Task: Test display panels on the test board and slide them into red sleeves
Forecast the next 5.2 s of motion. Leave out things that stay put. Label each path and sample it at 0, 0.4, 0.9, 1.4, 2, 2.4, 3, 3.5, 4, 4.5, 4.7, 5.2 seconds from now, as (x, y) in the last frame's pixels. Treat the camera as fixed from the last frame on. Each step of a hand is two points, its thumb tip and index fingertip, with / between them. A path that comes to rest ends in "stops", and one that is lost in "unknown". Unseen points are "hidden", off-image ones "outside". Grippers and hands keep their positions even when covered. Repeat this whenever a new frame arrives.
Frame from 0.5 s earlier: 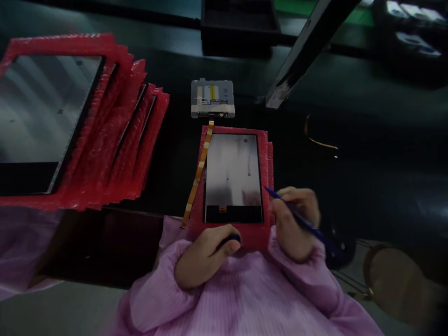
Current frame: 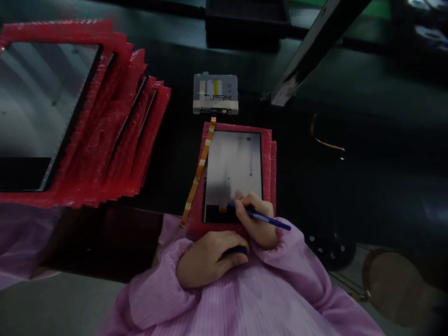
blue pen: (262, 217) (275, 212) (281, 235) (301, 209) (280, 159) stops
blue pen cap: (235, 250) (232, 245) (238, 244) (277, 223) hidden hidden hidden hidden hidden hidden hidden hidden
orange flex ribbon cable: (199, 172) (199, 172) (199, 172) (199, 172) (196, 168) (221, 156) (221, 156) (218, 159) stops
left hand: (249, 258)/(249, 255) (246, 249)/(247, 248) (244, 249)/(245, 235) (217, 238)/(217, 219) (187, 220)/(184, 231) (224, 207)/(222, 215) (220, 218)/(222, 209) (218, 220)/(219, 216) stops
right hand: (236, 202)/(245, 214) (252, 199)/(258, 212) (251, 226)/(248, 233) (274, 197)/(267, 191) (267, 185)/(264, 180) (217, 205)/(215, 205) (227, 200)/(221, 199) (225, 206)/(223, 206) (225, 205)/(224, 208) stops

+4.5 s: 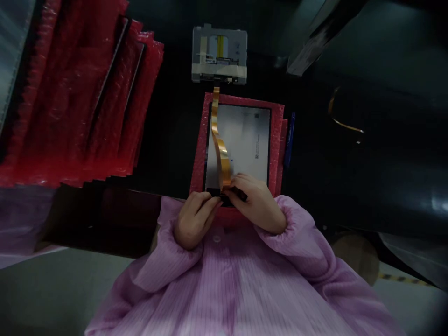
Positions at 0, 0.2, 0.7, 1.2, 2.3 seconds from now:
orange flex ribbon cable: (220, 142) (219, 142) (219, 142) (219, 142) (197, 135)
left hand: (217, 203)/(220, 199) (217, 203)/(220, 199) (216, 204)/(222, 198) (214, 206)/(223, 196) (196, 200)/(210, 187)
right hand: (227, 190)/(225, 193) (228, 190)/(223, 194) (228, 191)/(223, 195) (227, 190)/(222, 193) (257, 212)/(272, 186)

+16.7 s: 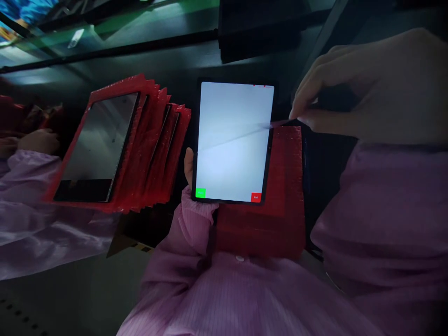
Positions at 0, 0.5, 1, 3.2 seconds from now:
tablet display panel: (233, 142) (233, 141) (233, 143) (224, 176)
clear protective film: (244, 163) (278, 163) (277, 159) hidden
left hand: (190, 147)/(209, 138) (190, 148)/(209, 139) (193, 148)/(211, 142) (191, 174)/(210, 161)
right hand: (304, 118)/(292, 115) (313, 105)/(314, 103) (303, 95)/(305, 95) unknown

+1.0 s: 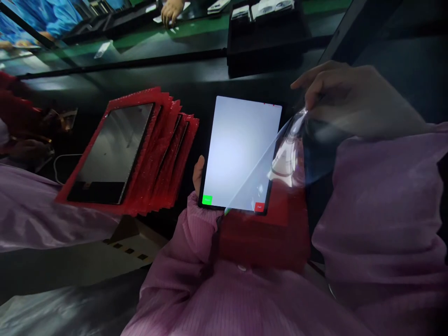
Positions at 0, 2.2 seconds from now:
tablet display panel: (240, 153) (231, 184)
left hand: (202, 156)/(219, 151) (200, 180)/(217, 169)

